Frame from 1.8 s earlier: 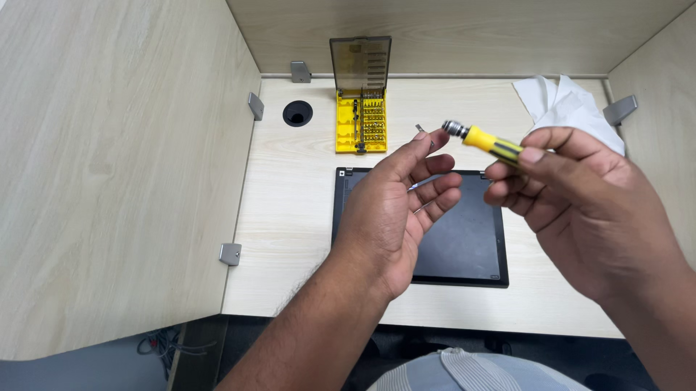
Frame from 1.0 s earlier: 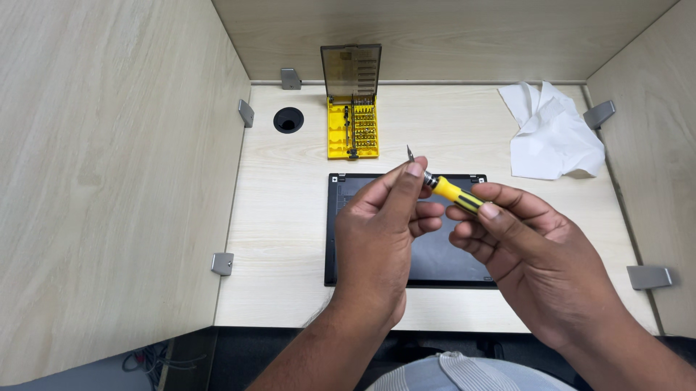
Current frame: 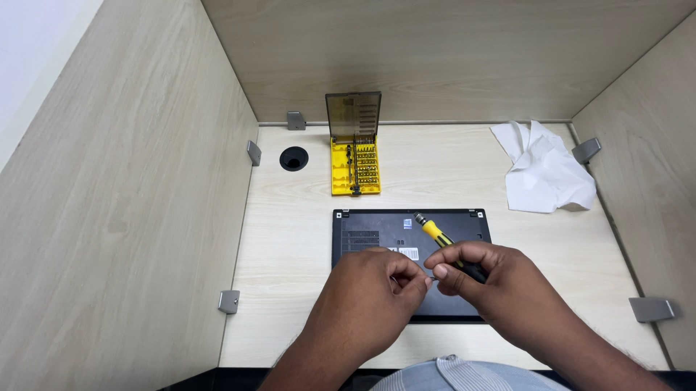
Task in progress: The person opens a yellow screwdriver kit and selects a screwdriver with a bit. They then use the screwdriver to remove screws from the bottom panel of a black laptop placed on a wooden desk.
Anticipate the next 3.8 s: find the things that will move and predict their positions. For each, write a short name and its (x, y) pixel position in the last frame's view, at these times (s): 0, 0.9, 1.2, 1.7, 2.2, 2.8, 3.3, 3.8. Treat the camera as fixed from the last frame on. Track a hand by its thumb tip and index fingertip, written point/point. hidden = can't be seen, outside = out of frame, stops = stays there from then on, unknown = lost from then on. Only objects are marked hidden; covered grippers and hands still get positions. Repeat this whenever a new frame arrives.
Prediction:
yellow and black screwdriver: (446, 244) (495, 231) (497, 237) (489, 262) (488, 271) (564, 284) (541, 272) (534, 271)
small metal screwdriver bit: (432, 279) (430, 255) (435, 255) (431, 277) (431, 280) (511, 300) (509, 279) (501, 276)
left hand: (428, 286)/(419, 294) (423, 254)/(421, 262) (430, 260)/(428, 264) (431, 283)/(429, 279) (434, 287)/(428, 264) (411, 323)/(402, 289) (371, 348)/(376, 300) (369, 342)/(376, 301)
right hand: (434, 272)/(433, 273) (528, 204)/(480, 226) (533, 208)/(484, 224) (518, 243)/(474, 255) (508, 253)/(478, 275) (567, 280)/(596, 267) (542, 278)/(556, 270) (530, 277)/(548, 273)

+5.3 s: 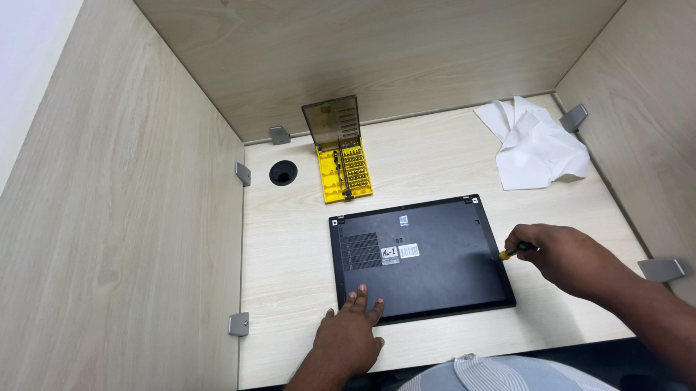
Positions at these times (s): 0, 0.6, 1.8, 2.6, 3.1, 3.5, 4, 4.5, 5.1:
right hand: (517, 258)/(514, 253) (515, 247)/(508, 229) (516, 248)/(519, 237) (515, 248)/(513, 239) (515, 253)/(513, 240) (516, 252)/(515, 236) (516, 254)/(518, 250) (520, 252)/(512, 240) (508, 255)/(508, 240)

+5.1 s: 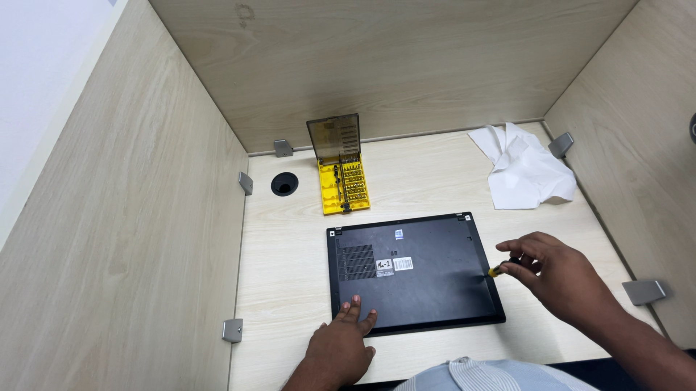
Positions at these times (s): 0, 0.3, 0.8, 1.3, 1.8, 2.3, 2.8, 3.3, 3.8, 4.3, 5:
yellow and black screwdriver: (507, 266) (506, 263) (506, 262) (505, 260) (503, 263) (508, 264) (506, 262) (509, 263) (516, 271) (535, 260) (523, 265)
left hand: (371, 352)/(374, 314) (370, 352)/(374, 314) (370, 351)/(374, 314) (371, 343)/(371, 314) (367, 307)/(365, 274) (364, 317)/(366, 276) stops
right hand: (501, 270)/(501, 256) (507, 270)/(504, 253) (510, 270)/(511, 253) (508, 260)/(510, 249) (511, 265)/(509, 254) (512, 262)/(513, 251) (509, 266)/(508, 255) (516, 265)/(511, 249) (507, 273)/(507, 258) (547, 251)/(544, 256) (526, 268)/(524, 265)

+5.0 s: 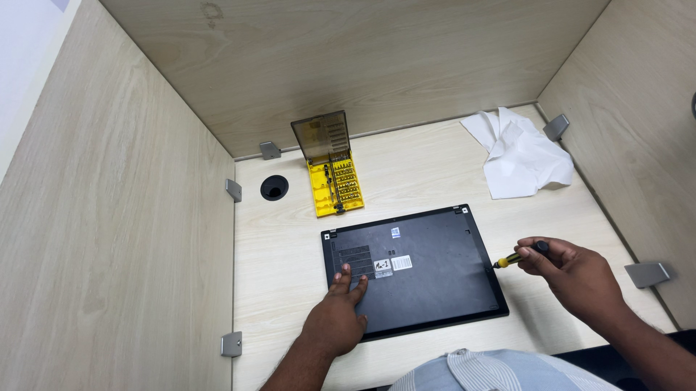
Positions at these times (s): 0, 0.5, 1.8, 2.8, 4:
yellow and black screwdriver: (521, 255) (515, 256) (514, 256) (513, 258) (507, 258)
right hand: (524, 258)/(522, 255) (519, 257)/(518, 253) (513, 266)/(515, 256) (515, 270)/(520, 260) (505, 264)/(503, 245)

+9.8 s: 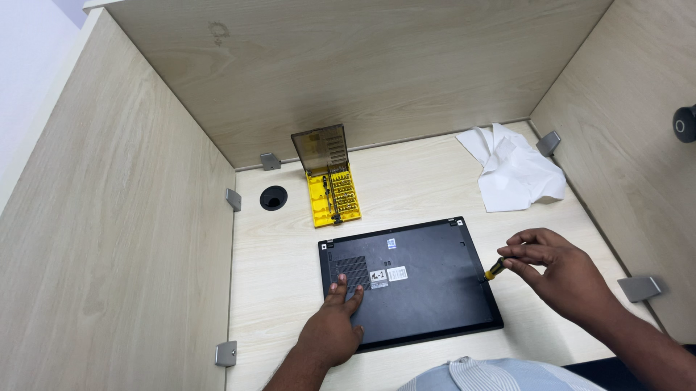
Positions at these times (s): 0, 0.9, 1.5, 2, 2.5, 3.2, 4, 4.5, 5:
yellow and black screwdriver: (499, 266) (504, 266) (538, 265) (532, 269) (540, 266) (500, 282) (502, 278) (505, 278) (494, 282)
small metal screwdriver bit: (482, 281) (483, 281) (501, 285) (492, 279) hidden hidden hidden hidden hidden
right hand: (503, 268)/(505, 259) (497, 271)/(498, 256) (540, 248)/(537, 269) (524, 266)/(524, 274) (529, 264)/(529, 264) (490, 290)/(499, 291) (497, 294)/(507, 290) (491, 284)/(504, 288) (488, 292)/(499, 294)

